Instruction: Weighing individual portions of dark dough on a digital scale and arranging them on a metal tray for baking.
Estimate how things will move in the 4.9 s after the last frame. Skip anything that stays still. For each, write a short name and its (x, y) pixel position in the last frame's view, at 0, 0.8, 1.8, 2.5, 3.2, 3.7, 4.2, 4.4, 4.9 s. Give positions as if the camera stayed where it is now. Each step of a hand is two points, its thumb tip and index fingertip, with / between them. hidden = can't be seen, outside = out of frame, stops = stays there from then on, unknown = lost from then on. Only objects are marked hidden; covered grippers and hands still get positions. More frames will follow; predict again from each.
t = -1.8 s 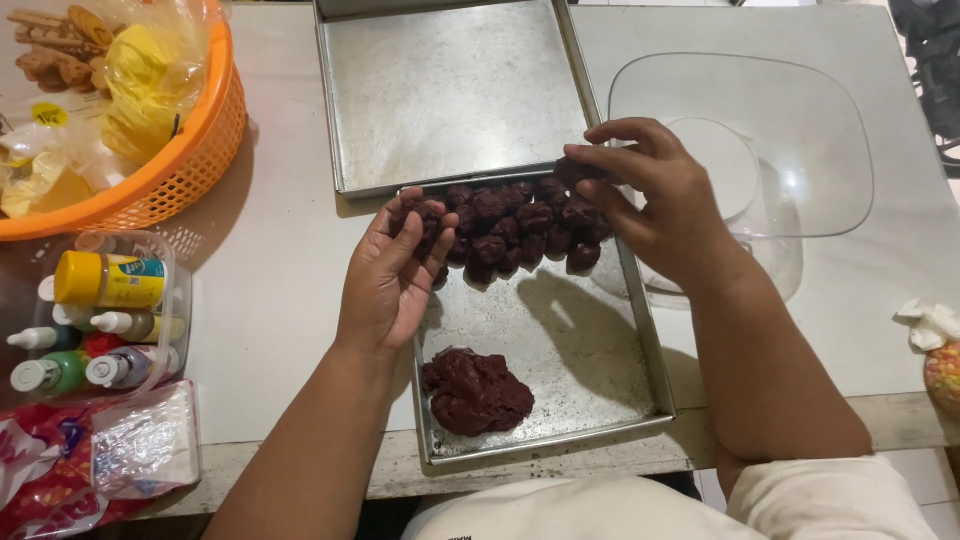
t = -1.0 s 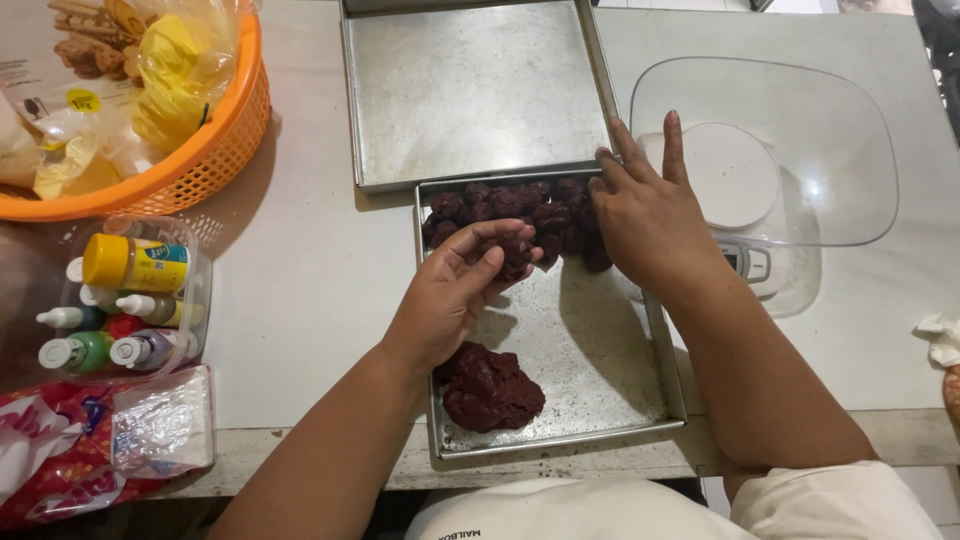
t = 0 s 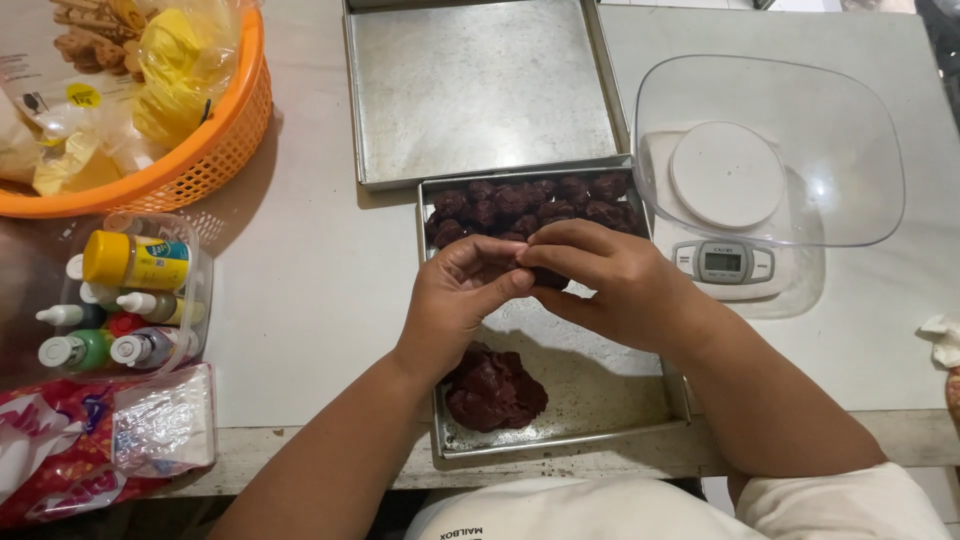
small dark dough ball: (549, 274) (586, 232) (794, 138) (732, 186) stops
rough piece of dark dough: (502, 264) (489, 254) (481, 247) stops
left hand: (534, 273)/(524, 248) (483, 244)/(492, 222) (477, 243)/(482, 225) stops
right hand: (532, 285)/(520, 258) (599, 218)/(571, 208) (763, 160)/(778, 128) outside outside outside (763, 184)/(754, 171) (737, 202)/(736, 189) (764, 181)/(736, 182)

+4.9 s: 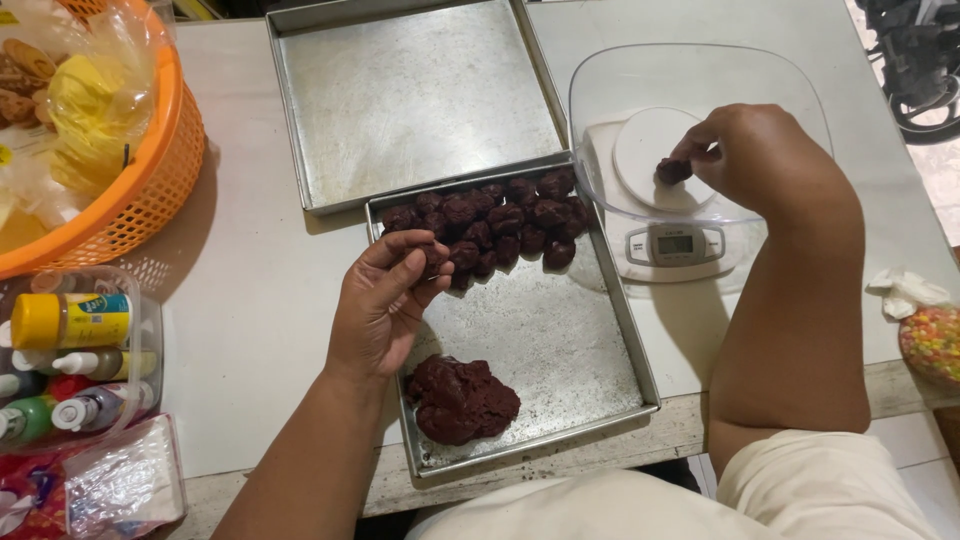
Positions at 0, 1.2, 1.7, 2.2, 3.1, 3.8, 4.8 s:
rough piece of dark dough: (429, 261) (459, 278) (448, 267) (451, 269) (455, 280) (436, 255) (441, 260)
left hand: (424, 258)/(428, 240) (457, 279)/(464, 256) (436, 267)/(445, 246) (440, 270)/(448, 248) (462, 279)/(467, 256) (423, 250)/(431, 232) (431, 256)/(435, 240)
right hand: (704, 161)/(678, 165) (577, 211)/(553, 215) (695, 179)/(701, 163) (719, 150)/(695, 155) (479, 289)/(462, 285) (770, 114)/(767, 105) (715, 141)/(690, 145)

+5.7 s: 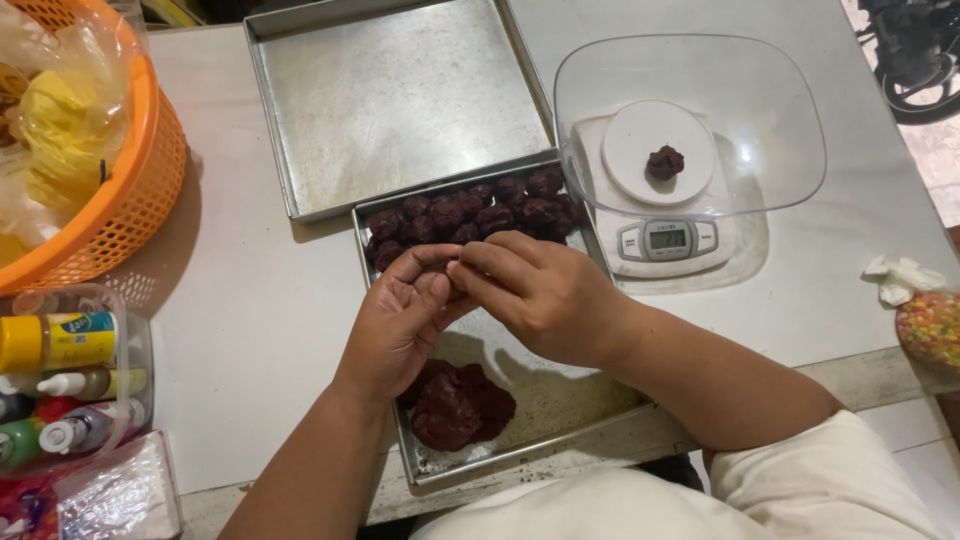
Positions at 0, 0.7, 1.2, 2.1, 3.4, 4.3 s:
rough piece of dark dough: hidden (440, 270) (437, 270) (459, 278) (401, 249) (431, 266)
left hand: (441, 280)/(456, 255) (432, 271)/(436, 253) (430, 270)/(434, 251) (450, 284)/(467, 248) (374, 251)/(400, 228) (413, 266)/(434, 244)
right hand: (471, 272)/(459, 266) (713, 142)/(706, 141) (681, 156)/(675, 154) (480, 276)/(465, 272) (719, 146)/(715, 136) (633, 141)/(632, 128)

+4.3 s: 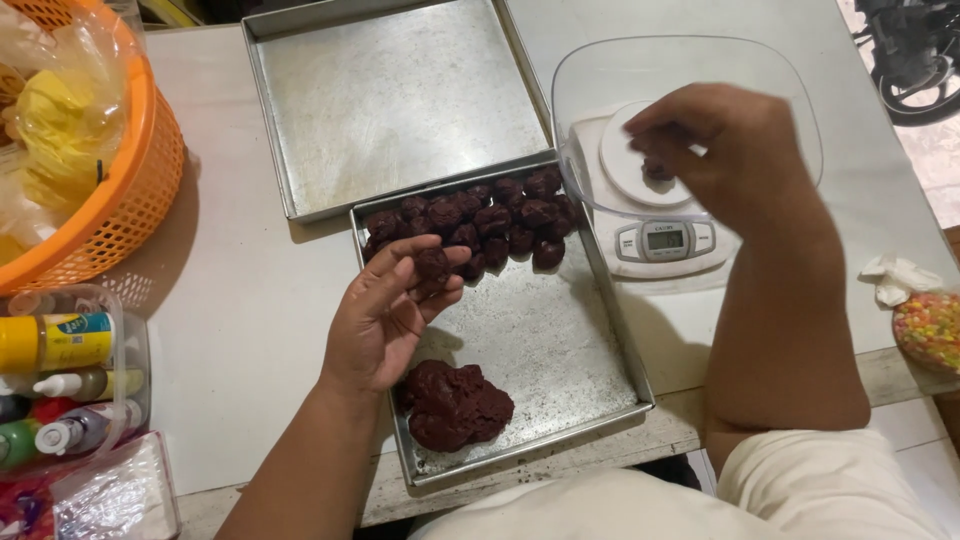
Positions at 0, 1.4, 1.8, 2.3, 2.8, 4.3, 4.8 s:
rough piece of dark dough: (430, 267) (409, 262) (402, 259) (408, 264) (426, 268) (402, 265) (382, 238)
left hand: (413, 267)/(433, 245) (396, 254)/(397, 245) (379, 249)/(405, 238) (386, 254)/(408, 244) (409, 263)/(435, 246) (387, 251)/(402, 243) (370, 247)/(377, 212)
right hand: (632, 142)/(631, 129) (876, 56)/(836, 41) (734, 123)/(724, 115) (684, 151)/(668, 161) (685, 128)/(674, 115) (868, 62)/(866, 40) (671, 185)/(652, 151)

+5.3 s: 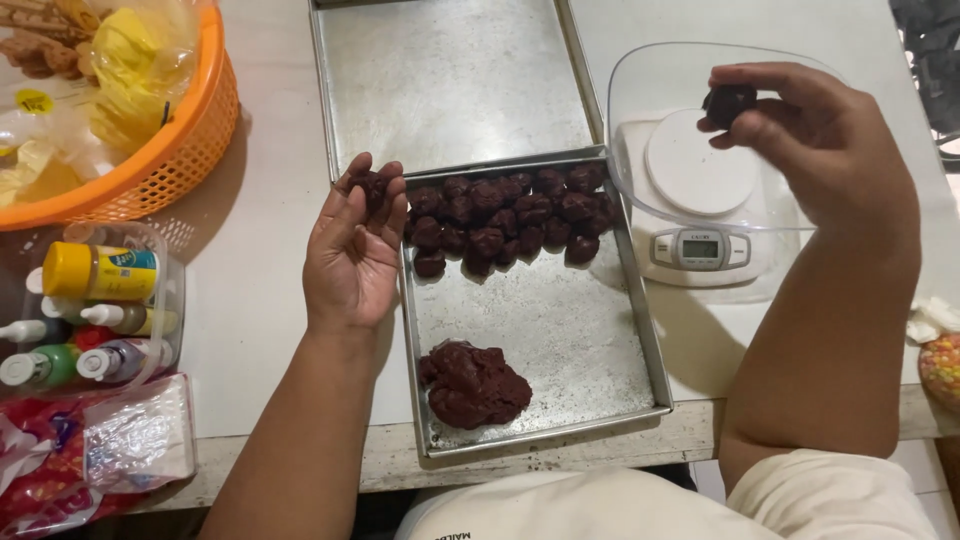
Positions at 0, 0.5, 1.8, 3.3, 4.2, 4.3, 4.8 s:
small dark dough ball: (727, 105) (499, 214) hidden hidden hidden hidden hidden
rough piece of dark dough: (369, 189) (373, 190) (421, 207) (501, 304) (617, 278) (615, 289) (623, 299)
large lump of dark dough: (474, 384) (474, 384) (468, 372) hidden (579, 334) stops
left hand: (362, 195)/(366, 164) (358, 191)/(367, 163) (405, 206)/(422, 174) (444, 348)/(439, 330) (444, 319)/(443, 321) (450, 318)/(447, 320) (582, 328)/(576, 322)
right hand: (733, 142)/(720, 83) (507, 239)/(476, 197) (474, 387)/(452, 328) (491, 316)/(483, 287) (617, 293)/(612, 259) (609, 314)/(607, 271) (577, 351)/(577, 310)

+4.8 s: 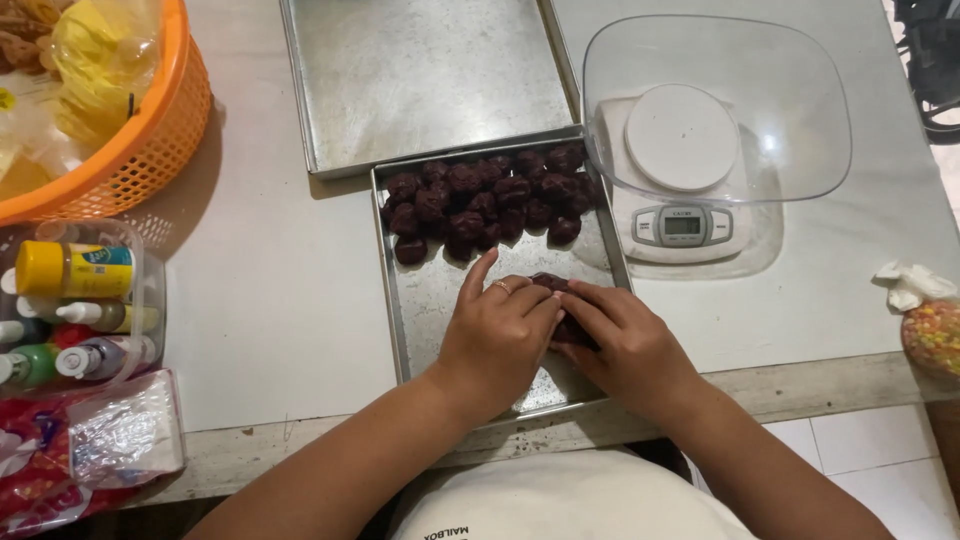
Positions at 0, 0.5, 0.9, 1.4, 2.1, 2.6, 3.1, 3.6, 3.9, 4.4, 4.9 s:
rough piece of dark dough: (603, 283) (611, 292) (619, 290) (625, 275) (588, 273) (623, 265) (571, 315) (562, 309) (557, 306) (578, 291) (491, 270)
large lump of dark dough: (564, 315) (575, 315) (573, 315) (571, 317) (572, 319) (574, 334) (539, 339) (540, 346) (537, 350) (523, 352) (509, 356)
left hand: (562, 313)/(557, 308) (565, 333)/(555, 308) (561, 340)/(553, 315) (557, 357)/(547, 265) (550, 356)/(553, 243) (532, 370)/(563, 301) (541, 400)/(532, 310) (540, 372)/(541, 304) (522, 362)/(546, 321) (537, 340)/(526, 284) (442, 216)/(504, 225)
right hand: (561, 338)/(557, 296) (580, 312)/(577, 281) (586, 309)/(583, 272) (611, 303)/(606, 255) (586, 281)/(569, 250) (620, 279)/(608, 246) (570, 365)/(560, 300) (561, 339)/(546, 309) (571, 316)/(557, 285) (591, 328)/(570, 254) (502, 277)/(474, 240)

